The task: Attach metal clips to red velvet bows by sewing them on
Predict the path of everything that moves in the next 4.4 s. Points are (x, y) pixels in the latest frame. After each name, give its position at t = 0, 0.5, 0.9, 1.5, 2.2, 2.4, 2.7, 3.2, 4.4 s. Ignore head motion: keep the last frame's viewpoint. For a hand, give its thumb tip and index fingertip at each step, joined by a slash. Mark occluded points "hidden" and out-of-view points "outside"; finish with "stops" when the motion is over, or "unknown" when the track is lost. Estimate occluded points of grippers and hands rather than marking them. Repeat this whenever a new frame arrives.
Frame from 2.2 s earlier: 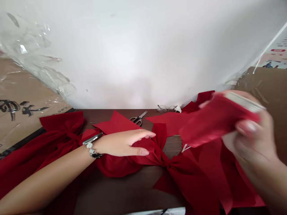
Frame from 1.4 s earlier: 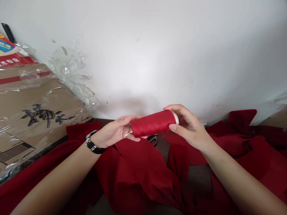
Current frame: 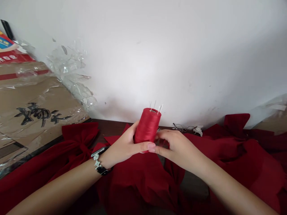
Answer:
red thread spool: (147, 128) (148, 131) (151, 129) (149, 131) (145, 129) (145, 131) (152, 141) (142, 133) (116, 111)
length of red thread: hidden hidden hidden hidden hidden (180, 118) (185, 121) (192, 111) hidden
left hand: (155, 143)/(152, 127) (155, 144)/(153, 128) (155, 146)/(153, 121) (152, 139)/(153, 122) (149, 135)/(151, 124) (148, 138)/(153, 126) (152, 155)/(155, 137) (142, 137)/(150, 136) (125, 111)/(119, 107)
right hand: (149, 149)/(152, 148) (176, 119)/(180, 132) (160, 132)/(162, 132) (173, 118)/(177, 124) (182, 130)/(186, 136) (191, 119)/(193, 125) (191, 113)/(194, 118) (203, 108)/(207, 111) (194, 123)/(199, 127)

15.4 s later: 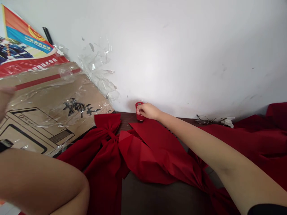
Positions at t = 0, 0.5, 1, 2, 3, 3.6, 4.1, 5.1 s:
black-handled scissors: hidden (170, 130) (170, 130) (170, 130) (169, 127) (178, 122) (136, 128) (129, 121)
right hand: (140, 113)/(138, 115) (140, 113)/(137, 116) (138, 114)/(136, 115) (140, 113)/(139, 114) (167, 129)/(174, 128) (175, 122)/(180, 129) (132, 125)/(140, 137) (124, 119)/(132, 129)

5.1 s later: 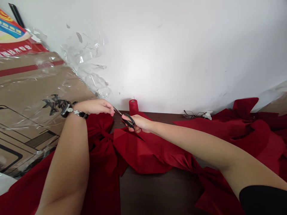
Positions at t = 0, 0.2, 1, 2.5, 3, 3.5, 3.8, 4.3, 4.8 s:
black-handled scissors: (125, 118) (125, 116) (160, 117) (168, 124) stops
left hand: (113, 114)/(112, 117) (114, 114)/(113, 117) (100, 82)/(102, 84) unknown
right hand: (120, 115)/(128, 125) (119, 113)/(126, 124) (164, 120)/(164, 116) (127, 107)/(132, 101) (143, 103)/(142, 100) (208, 148)/(203, 147) (201, 159)/(198, 156) (197, 130)/(197, 133) (203, 102)/(206, 98)

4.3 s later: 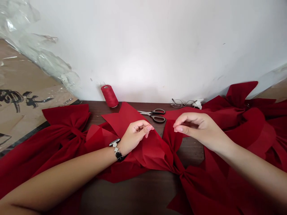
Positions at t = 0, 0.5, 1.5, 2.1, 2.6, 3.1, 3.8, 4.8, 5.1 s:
sewing needle: hidden (182, 66) (190, 71) hidden hidden hidden hidden hidden hidden
right hand: (173, 128)/(175, 130) (160, 91)/(164, 82) (170, 90)/(174, 95) unknown

